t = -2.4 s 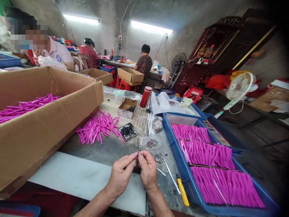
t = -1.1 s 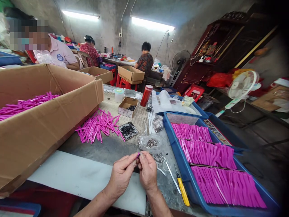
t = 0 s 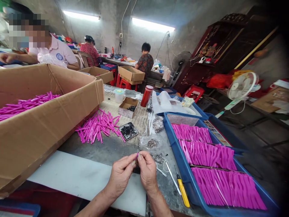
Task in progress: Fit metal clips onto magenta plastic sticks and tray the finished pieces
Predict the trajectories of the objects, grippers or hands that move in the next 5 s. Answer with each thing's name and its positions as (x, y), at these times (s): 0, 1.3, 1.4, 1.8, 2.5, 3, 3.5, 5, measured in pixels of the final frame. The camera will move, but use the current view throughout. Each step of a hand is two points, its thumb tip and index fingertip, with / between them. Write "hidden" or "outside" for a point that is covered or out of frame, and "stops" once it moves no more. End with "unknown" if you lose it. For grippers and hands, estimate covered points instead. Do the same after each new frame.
magenta plastic stick: (137, 155) (131, 146) (131, 145) (131, 146) (130, 146) (131, 147) (131, 146) (139, 153)
left hand: (135, 162)/(139, 154) (130, 151)/(134, 145) (130, 151)/(134, 145) (129, 151)/(133, 146) (128, 151)/(133, 146) (129, 151)/(133, 145) (129, 151)/(133, 146) (136, 159)/(142, 153)
right hand: (139, 155)/(137, 159) (154, 141)/(153, 145) (153, 141)/(153, 145) (149, 145)/(149, 146) (151, 142)/(149, 145) (141, 160)/(139, 163) (142, 162)/(140, 162) (142, 154)/(142, 156)

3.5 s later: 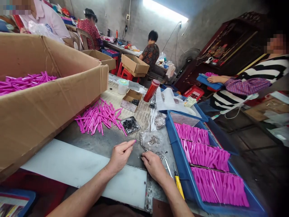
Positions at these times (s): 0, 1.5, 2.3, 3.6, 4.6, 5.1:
magenta plastic stick: (134, 142) (145, 150) (145, 152) stops
left hand: (132, 147)/(136, 141) (142, 155)/(147, 150) (143, 158)/(149, 152) (144, 159)/(149, 152) (143, 160)/(147, 152) (142, 159)/(146, 151)
right hand: (143, 157)/(140, 157) (149, 152)/(147, 153) (149, 152)/(147, 154) (150, 153)/(148, 153) (147, 154)/(146, 154) (147, 153)/(145, 155)

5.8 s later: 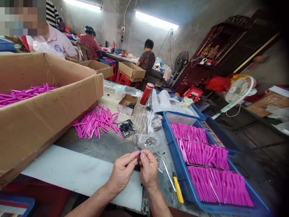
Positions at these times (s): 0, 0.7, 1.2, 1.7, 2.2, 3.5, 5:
magenta plastic stick: (139, 154) (138, 154) (139, 154) (138, 154) (132, 145) stops
left hand: (136, 160)/(141, 153) (136, 159)/(140, 152) (136, 160)/(141, 152) (136, 160)/(141, 153) (132, 151)/(134, 144) (129, 151)/(133, 145) (129, 151)/(133, 144)
right hand: (142, 153)/(139, 157) (139, 155)/(139, 154) (143, 154)/(139, 159) (143, 152)/(139, 158) (148, 146)/(145, 149) (149, 141)/(147, 144) (141, 159)/(138, 161)

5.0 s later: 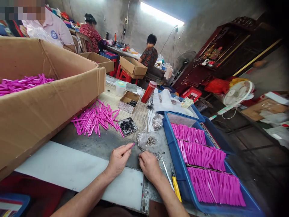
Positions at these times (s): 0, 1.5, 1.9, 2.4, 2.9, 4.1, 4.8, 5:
magenta plastic stick: (133, 145) (135, 147) (141, 153) (142, 155) stops
left hand: (130, 151)/(134, 144) (132, 154)/(136, 147) (138, 159)/(143, 152) (140, 161)/(145, 155) stops
right hand: (141, 158)/(139, 161) (140, 155)/(138, 157) (145, 154)/(144, 156) (145, 155)/(144, 157) (143, 156)/(142, 154) (145, 155)/(142, 157) (144, 156)/(143, 157) (147, 154)/(143, 162)

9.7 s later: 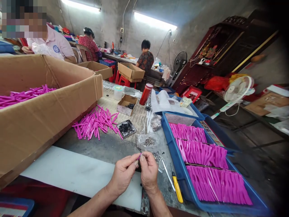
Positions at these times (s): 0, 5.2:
left hand: (138, 162)/(142, 154) (95, 140)/(96, 142)
right hand: (142, 155)/(140, 159) (101, 174)/(101, 177)

